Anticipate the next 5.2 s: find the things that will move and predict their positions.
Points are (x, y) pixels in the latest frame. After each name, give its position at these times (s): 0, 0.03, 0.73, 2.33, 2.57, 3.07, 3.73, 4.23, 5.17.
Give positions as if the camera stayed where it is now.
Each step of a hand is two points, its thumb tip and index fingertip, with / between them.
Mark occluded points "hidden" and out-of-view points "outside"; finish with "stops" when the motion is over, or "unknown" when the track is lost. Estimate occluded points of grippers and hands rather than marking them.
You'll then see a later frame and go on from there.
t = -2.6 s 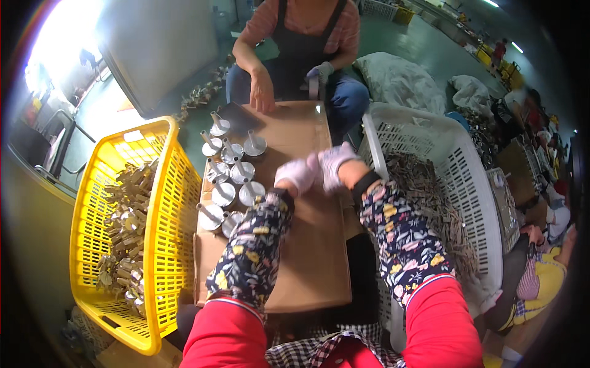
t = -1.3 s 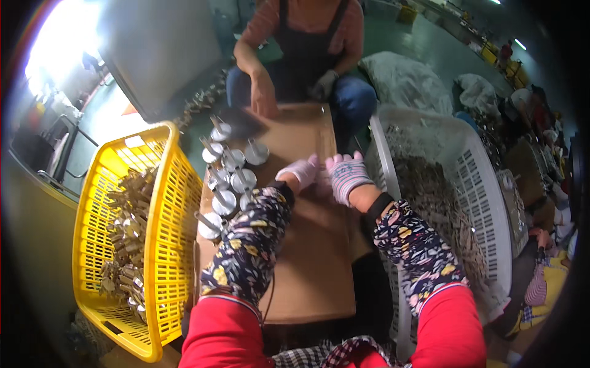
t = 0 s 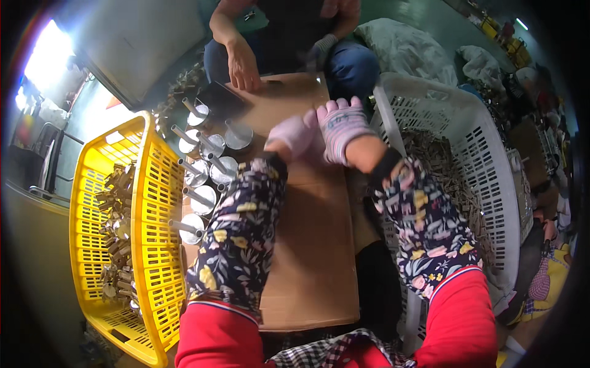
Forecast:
metal spindle ringed with beige clips: (316, 145) (317, 142) (313, 124) (305, 323) (285, 323) (276, 353) (322, 345) (320, 344) (302, 331)
left hand: (312, 121)/(305, 129) (308, 115)/(304, 126) (321, 92)/(313, 108) (277, 336)/(282, 323) (262, 326)/(262, 317) outside/(288, 361) outside/(317, 353) outside/(318, 332) (302, 366)/(304, 334)
right hand: (333, 149)/(330, 120) (330, 143)/(326, 116) (333, 139)/(330, 93) (351, 364)/(319, 347) outside outside/(323, 348) outside/(304, 351) (320, 366)/(319, 351) (303, 359)/(295, 339)

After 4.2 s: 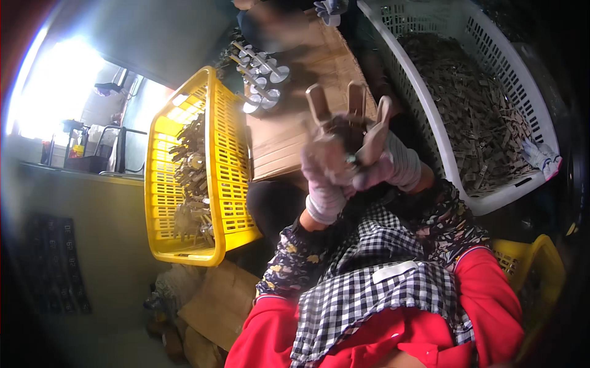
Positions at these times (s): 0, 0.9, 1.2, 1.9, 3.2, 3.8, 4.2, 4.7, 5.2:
metal spindle ringed with beige clips: (343, 143) (331, 145) (347, 160) (182, 173) (196, 161) stops
strip of clear tape: hidden hidden hidden hidden (321, 48) (320, 46) (328, 57) (354, 75) (348, 78)
left hand: (313, 155)/(340, 134) (334, 179)/(340, 167) (316, 171)/(350, 171) (189, 172)/(193, 168) (299, 39)/(330, 55) (330, 53)/(335, 60) (342, 94)/(350, 101) (358, 134)/(367, 144) (360, 153)/(367, 163)
right hand: (348, 172)/(336, 135) (332, 165)/(324, 148) (355, 174)/(334, 160) (349, 188)/(348, 188) (432, 197)/(437, 167) (430, 186)/(435, 161) (433, 184)/(437, 157) (482, 116)/(482, 110) (506, 187)/(503, 191)

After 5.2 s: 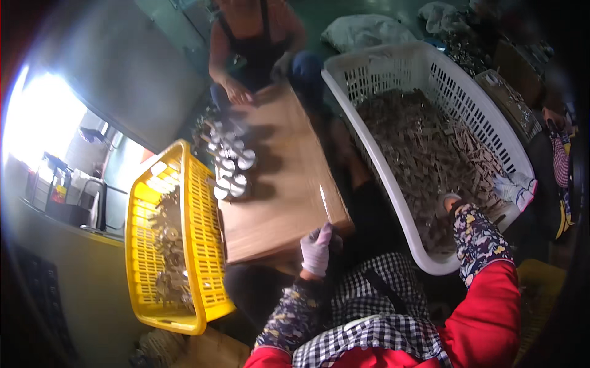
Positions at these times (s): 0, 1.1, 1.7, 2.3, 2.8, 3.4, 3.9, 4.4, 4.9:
strip of clear tape: (312, 156) (314, 173) (318, 177) (317, 180) (317, 179) (315, 168) (318, 174) stops
beige plastic clip: hidden (411, 162) (335, 195) stops
beige plastic clip: hidden hidden hidden hidden hidden hidden hidden (348, 166) (325, 182)
left hand: (325, 226)/(332, 234) (339, 221)/(344, 226) (344, 223)/(347, 228) (344, 222)/(348, 229) (343, 223)/(347, 227) (337, 226)/(340, 232) (339, 226)/(345, 236) (343, 225)/(347, 232) (345, 226)/(348, 232)
right hand: (456, 224)/(454, 228) (422, 163)/(420, 160) (347, 187)/(346, 189) (342, 186)/(341, 189) (341, 188)/(341, 187) (420, 165)/(423, 169) (423, 195)/(427, 190) (362, 159)/(354, 156) (334, 176)/(332, 175)

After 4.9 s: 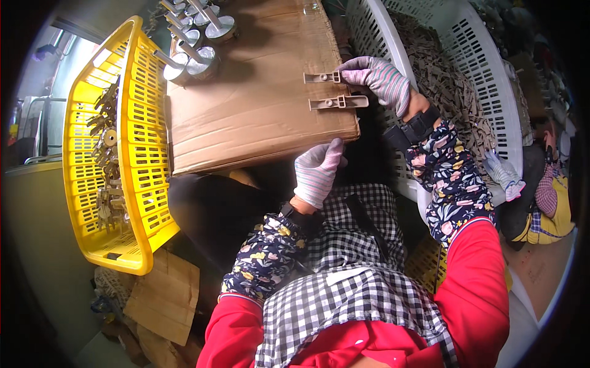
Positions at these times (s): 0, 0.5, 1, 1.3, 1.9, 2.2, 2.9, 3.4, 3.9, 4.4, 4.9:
strip of clear tape: (321, 64) (320, 66) (316, 50) (321, 47) (321, 52) (314, 47) (314, 51) (314, 53) (322, 49) (320, 38) (312, 50)
beige plastic clip: hidden hidden hidden hidden hidden (443, 76) (326, 60) (326, 62) (336, 61) stops
left hand: (341, 143)/(343, 151) (339, 143)/(343, 153) (327, 143)/(329, 153) (326, 142)/(329, 151) (331, 144)/(335, 153) (333, 145)/(336, 153) (339, 145)/(342, 154) (339, 146)/(342, 154) (332, 143)/(335, 149) (324, 139)/(327, 152) (328, 140)/(333, 156)
right hand: (344, 73)/(340, 70) (341, 75)/(339, 72) (332, 80)/(341, 76) (436, 75)/(431, 71) (435, 143)/(437, 136) (447, 86)/(444, 82) (337, 56)/(337, 56) (335, 58)/(334, 57) (336, 57)/(346, 52) (450, 125)/(450, 120) (427, 129)/(429, 122)

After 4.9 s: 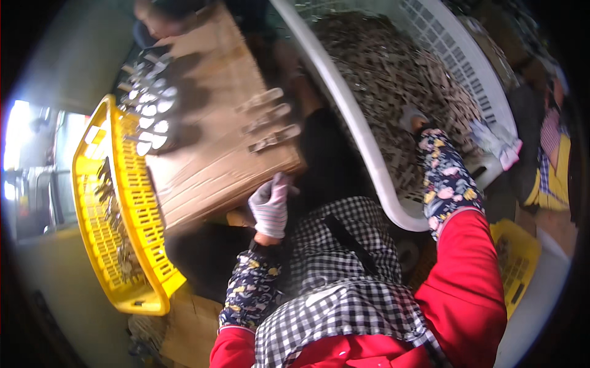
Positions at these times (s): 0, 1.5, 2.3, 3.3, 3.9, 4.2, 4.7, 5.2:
strip of clear tape: (247, 92) (249, 93) (253, 88) (246, 86) (262, 86) (246, 85) (255, 85) (254, 89)
left hand: (285, 173)/(297, 185) (295, 176)/(304, 182) (289, 176)/(299, 184) (287, 178)/(296, 185) (289, 177)/(297, 186) (289, 178)/(299, 187) (297, 179)/(307, 186) (297, 180)/(308, 186)
right hand: (408, 120)/(410, 113) (270, 74)/(272, 72) (293, 44)/(301, 36) (409, 124)/(404, 117) (382, 111)/(382, 95) (389, 115)/(392, 105) (273, 51)/(273, 51) (268, 60)/(268, 60)

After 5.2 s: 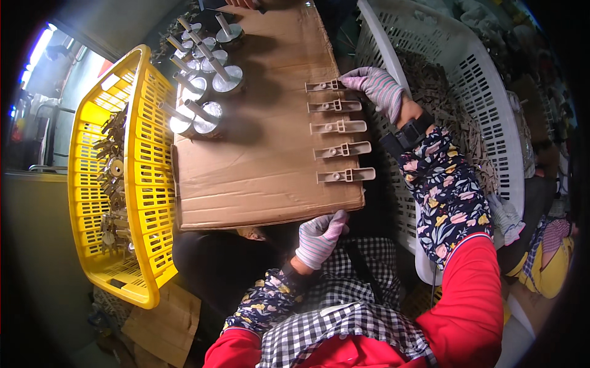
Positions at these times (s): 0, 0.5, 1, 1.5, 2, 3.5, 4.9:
strip of clear tape: (324, 106) (320, 107) (323, 97) (313, 97) (312, 97) (323, 102) (324, 105)
left hand: (343, 213)/(347, 219) (342, 213)/(345, 219) (331, 211)/(334, 222) (316, 208)/(320, 214) (329, 212)/(334, 220) (344, 215)/(347, 221) (345, 215)/(348, 219)
right hand: (343, 80)/(341, 79) (337, 82)/(337, 82) (442, 69)/(437, 66) (441, 137)/(443, 131) (440, 137)/(444, 132) (337, 67)/(334, 67) (335, 67)/(335, 66)

